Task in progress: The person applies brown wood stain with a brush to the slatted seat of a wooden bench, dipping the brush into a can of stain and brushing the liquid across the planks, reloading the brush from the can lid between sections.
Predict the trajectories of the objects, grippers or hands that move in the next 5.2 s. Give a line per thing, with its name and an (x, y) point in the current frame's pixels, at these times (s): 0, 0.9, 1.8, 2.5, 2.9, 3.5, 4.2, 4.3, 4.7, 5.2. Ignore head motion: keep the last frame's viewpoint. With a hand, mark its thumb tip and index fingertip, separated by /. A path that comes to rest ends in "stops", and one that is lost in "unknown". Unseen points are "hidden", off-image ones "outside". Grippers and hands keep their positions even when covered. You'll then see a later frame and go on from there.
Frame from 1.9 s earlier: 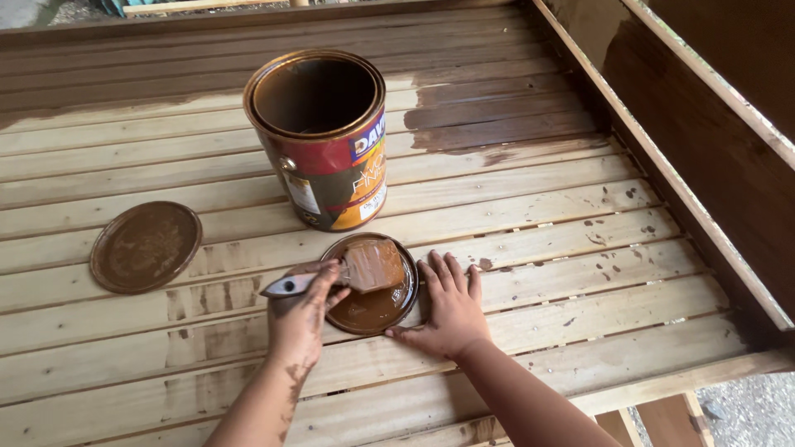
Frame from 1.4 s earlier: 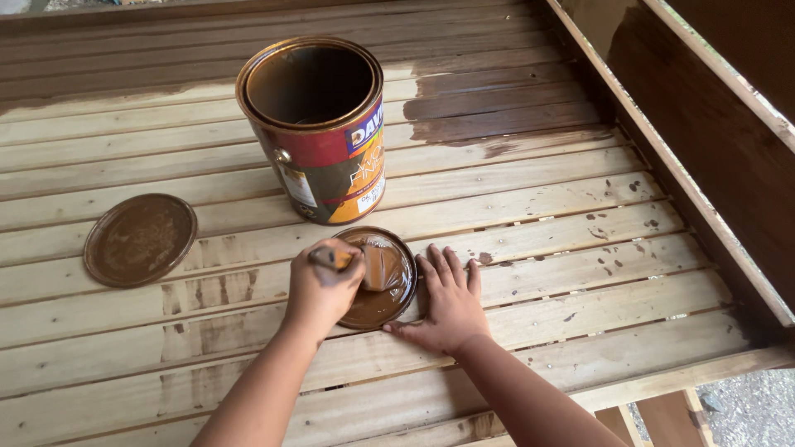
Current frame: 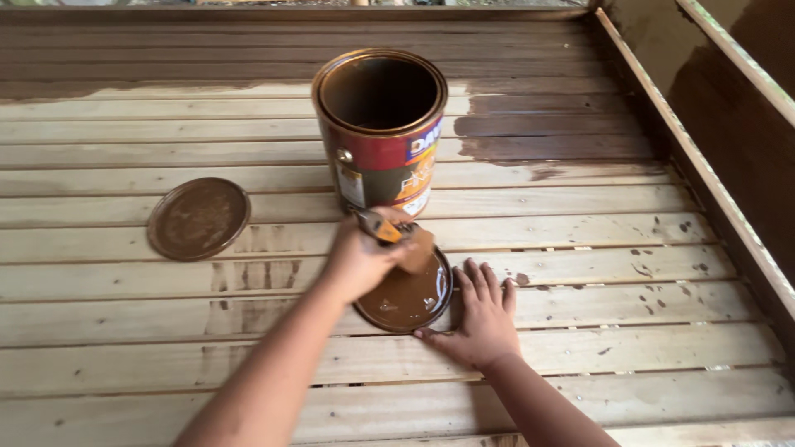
paintbrush with orange and black handle: (395, 237) (394, 248) (320, 271) (308, 263) (330, 272) (470, 175) (598, 177) (561, 178) (433, 158) (637, 181)
left hand: (418, 243)/(411, 222) (392, 263)/(405, 250) (318, 265)/(318, 254) (326, 266)/(318, 251) (343, 274)/(319, 238) (485, 173)/(479, 165) (608, 173)/(595, 168) (565, 176)/(554, 169) (444, 164)/(442, 156) (637, 182)/(636, 174)
right hand: (418, 336)/(462, 263) (415, 338)/(462, 270) (458, 312)/(472, 272) (525, 276)/(540, 248) (535, 277)/(552, 244) (617, 269)/(668, 255) stops

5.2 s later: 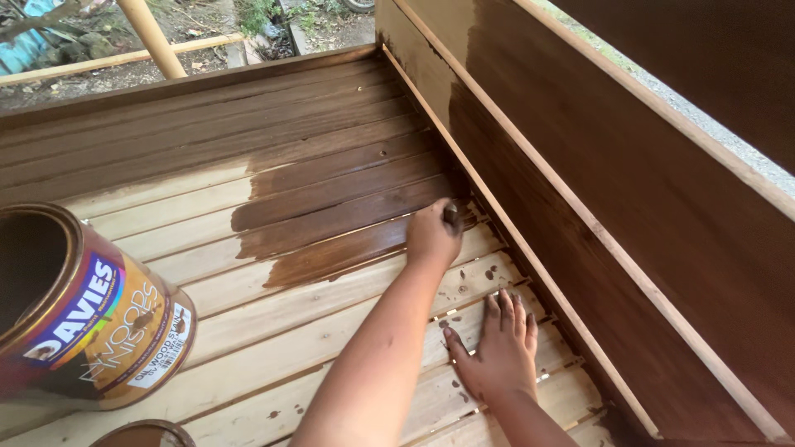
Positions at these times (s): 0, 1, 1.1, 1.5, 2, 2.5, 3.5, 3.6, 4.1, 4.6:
paintbrush with orange and black handle: (452, 217) (410, 219) (439, 211) (419, 218) (325, 248) (444, 202) (447, 169) (440, 157) (449, 182) (446, 167)
left hand: (451, 219)/(450, 210) (414, 213)/(405, 208) (442, 204)/(434, 201) (424, 212)/(409, 207) (333, 248)/(328, 237) (450, 199)/(437, 195) (457, 163)/(441, 160) (454, 159)/(438, 158) (457, 171)/(443, 169) (455, 162)/(438, 159)

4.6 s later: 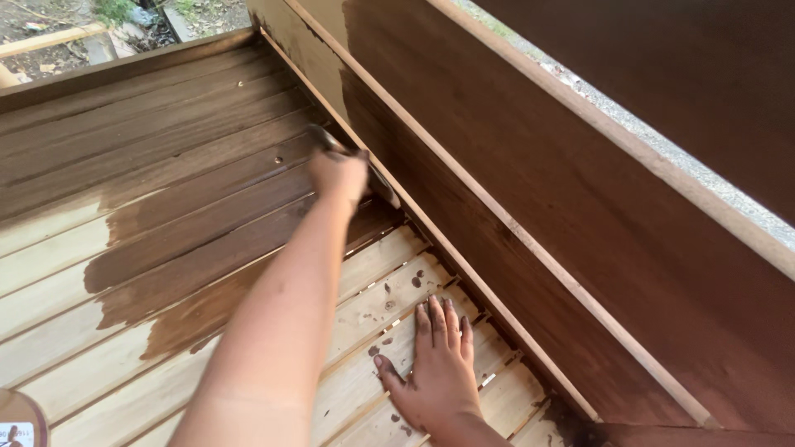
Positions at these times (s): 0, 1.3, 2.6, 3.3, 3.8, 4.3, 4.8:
paintbrush with orange and black handle: (354, 161) (344, 169) (413, 257) (440, 325) (365, 360) (468, 364) (442, 358)
left hand: (362, 155)/(343, 153) (354, 158)/(339, 158) (422, 249)/(413, 247) (455, 313)/(448, 310) (382, 350)/(376, 344) (483, 366)/(474, 354) (457, 353)/(449, 346)
right hand: (380, 358)/(427, 301) (377, 358)/(427, 305) (507, 425)/(537, 381) (497, 420)/(539, 376) (527, 443)/(564, 411) outside/(584, 442) (500, 427)/(533, 388)

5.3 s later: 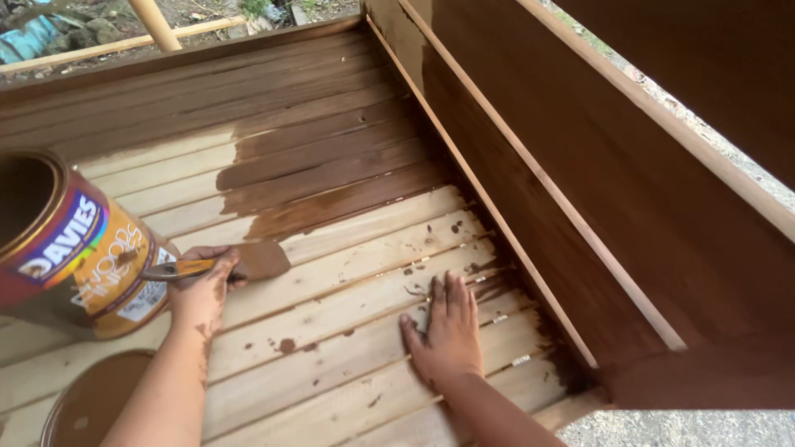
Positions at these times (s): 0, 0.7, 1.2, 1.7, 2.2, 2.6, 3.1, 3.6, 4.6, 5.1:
paintbrush with orange and black handle: (221, 264) (437, 191) (257, 246) (244, 268) (392, 208) (447, 190) (231, 255) (435, 192) (438, 196) (455, 174)
left hand: (237, 250)/(229, 247) (447, 189)/(440, 184) (276, 242)/(266, 227) (259, 268)/(256, 256) (399, 214)/(398, 207) (453, 189)/(439, 188) (242, 253)/(244, 248) (440, 187)/(433, 187) (445, 194)/(444, 191) (467, 174)/(459, 159)
right hand: (403, 315)/(442, 273) (404, 327)/(444, 283) (405, 319)/(446, 279) (406, 320)/(447, 280) (406, 327)/(445, 282) (406, 329)/(445, 287) (405, 323)/(446, 281) (404, 328)/(444, 285) stops

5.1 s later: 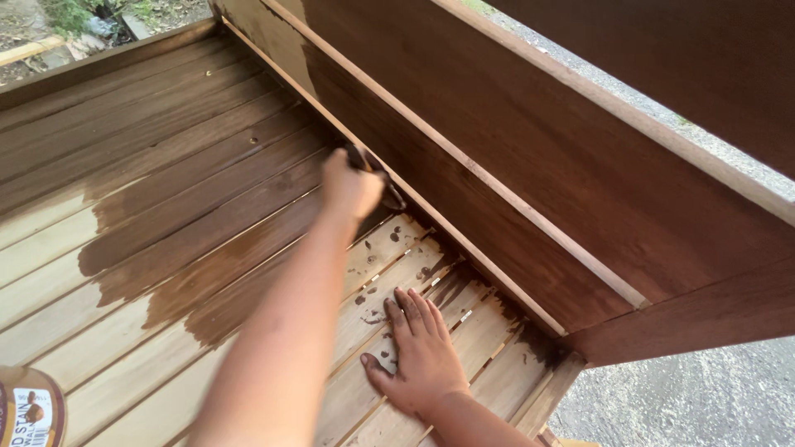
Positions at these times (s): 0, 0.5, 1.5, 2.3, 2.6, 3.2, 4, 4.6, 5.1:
paintbrush with orange and black handle: (374, 175) (379, 182) (370, 160) (354, 195) (346, 197) (383, 195) (343, 196) (380, 199) (311, 232)
left hand: (386, 172)/(373, 159) (385, 169)/(374, 164) (379, 155)/(376, 139) (360, 183)/(363, 188) (354, 196)/(349, 194) (395, 208)/(382, 200) (355, 201)/(351, 191) (391, 205)/(379, 181) (334, 225)/(328, 214)

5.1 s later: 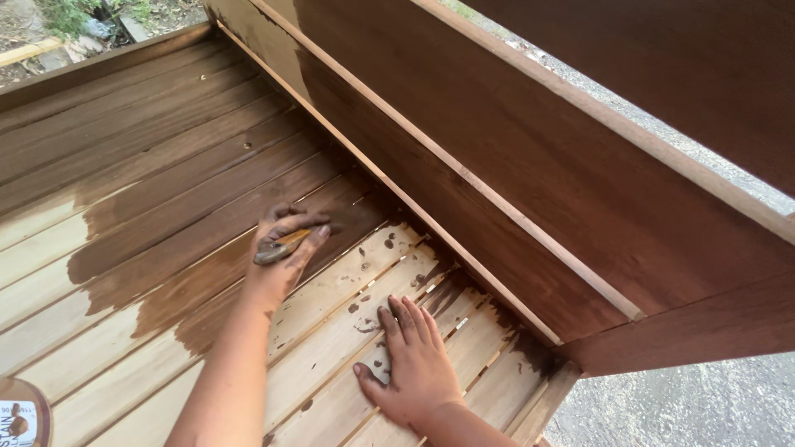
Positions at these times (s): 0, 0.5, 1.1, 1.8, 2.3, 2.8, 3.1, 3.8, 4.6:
paintbrush with orange and black handle: (302, 238) (347, 219) (235, 285) (310, 226) (359, 191) (197, 302) (130, 349) (362, 193) outside
left hand: (325, 232)/(320, 220) (358, 228)/(340, 205) (246, 281)/(249, 275) (312, 216)/(305, 216) (369, 187)/(364, 188) (213, 296)/(210, 297) (148, 335)/(151, 330) (371, 191)/(364, 193) outside
right hand: (358, 366)/(388, 304) (358, 366)/(388, 305) (361, 360)/(390, 299) (361, 362)/(389, 301) (361, 366)/(387, 299) (362, 348)/(390, 289) (362, 344)/(389, 284) (364, 364)/(389, 297) (347, 354)/(341, 305)

